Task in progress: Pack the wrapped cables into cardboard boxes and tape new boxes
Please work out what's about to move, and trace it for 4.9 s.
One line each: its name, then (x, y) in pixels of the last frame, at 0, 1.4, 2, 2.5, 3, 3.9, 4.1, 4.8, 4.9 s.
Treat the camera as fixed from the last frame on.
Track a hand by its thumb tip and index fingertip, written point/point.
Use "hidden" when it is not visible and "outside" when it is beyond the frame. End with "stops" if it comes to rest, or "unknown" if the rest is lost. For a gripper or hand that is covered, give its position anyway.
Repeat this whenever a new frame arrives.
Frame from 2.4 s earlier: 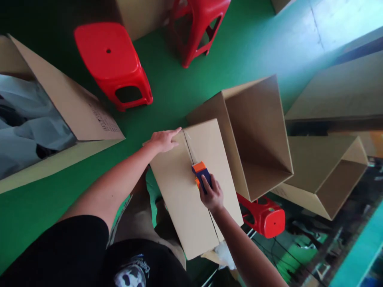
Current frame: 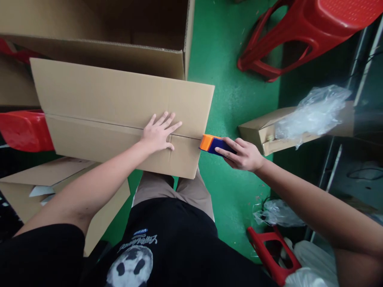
orange and blue tape dispenser: (214, 145) (209, 141) (176, 137) (136, 132) (80, 122) (44, 108) (39, 106) (61, 120) (67, 121)
large cardboard box with centre seam: (123, 120) (128, 122) (120, 126) (115, 130) (91, 135) (74, 146) (74, 147) (88, 140) (92, 138)
left hand: (174, 149)/(181, 123) (203, 145)/(211, 128) unknown
right hand: (225, 157)/(215, 150) (211, 150)/(208, 143) unknown

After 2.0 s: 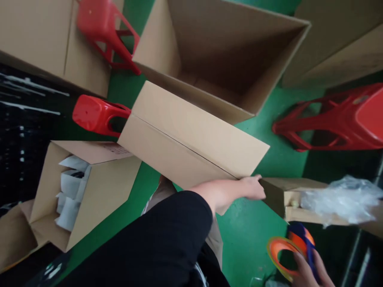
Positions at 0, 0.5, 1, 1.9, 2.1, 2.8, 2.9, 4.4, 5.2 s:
orange and blue tape dispenser: (227, 167) (205, 152) (168, 129) (135, 106) (129, 102) (143, 119) (147, 121) (255, 195) (253, 189)
large cardboard box with centre seam: (185, 141) (177, 141) (160, 138) (142, 141) (141, 141) (155, 140) (158, 140) hidden hidden

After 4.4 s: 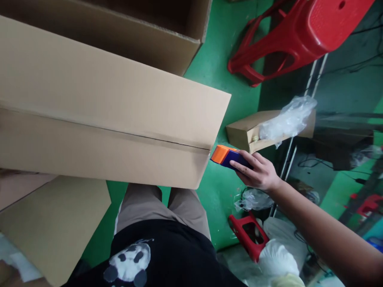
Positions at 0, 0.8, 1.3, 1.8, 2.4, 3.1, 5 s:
orange and blue tape dispenser: (226, 157) (222, 151) (231, 152) (235, 147) (236, 188) (201, 166) hidden
large cardboard box with centre seam: hidden hidden (129, 124) (119, 121) (132, 134) (135, 124) (74, 33)
right hand: (236, 171)/(230, 165) (232, 161)/(225, 156) (237, 162)/(229, 155) (219, 153)/(217, 154) (239, 193)/(234, 186) (205, 173)/(198, 158) unknown

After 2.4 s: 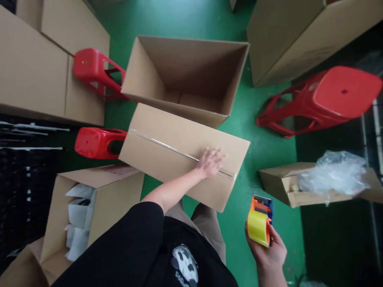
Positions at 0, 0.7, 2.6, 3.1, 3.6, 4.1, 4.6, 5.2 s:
orange and blue tape dispenser: (260, 220) (225, 186) hidden hidden hidden hidden hidden hidden
large cardboard box with centre seam: (183, 154) (183, 150) (160, 103) stops
red plastic stool: (326, 100) (326, 100) (326, 100) (327, 89) hidden hidden hidden hidden
right hand: (263, 225)/(258, 218) (228, 191)/(223, 181) unknown

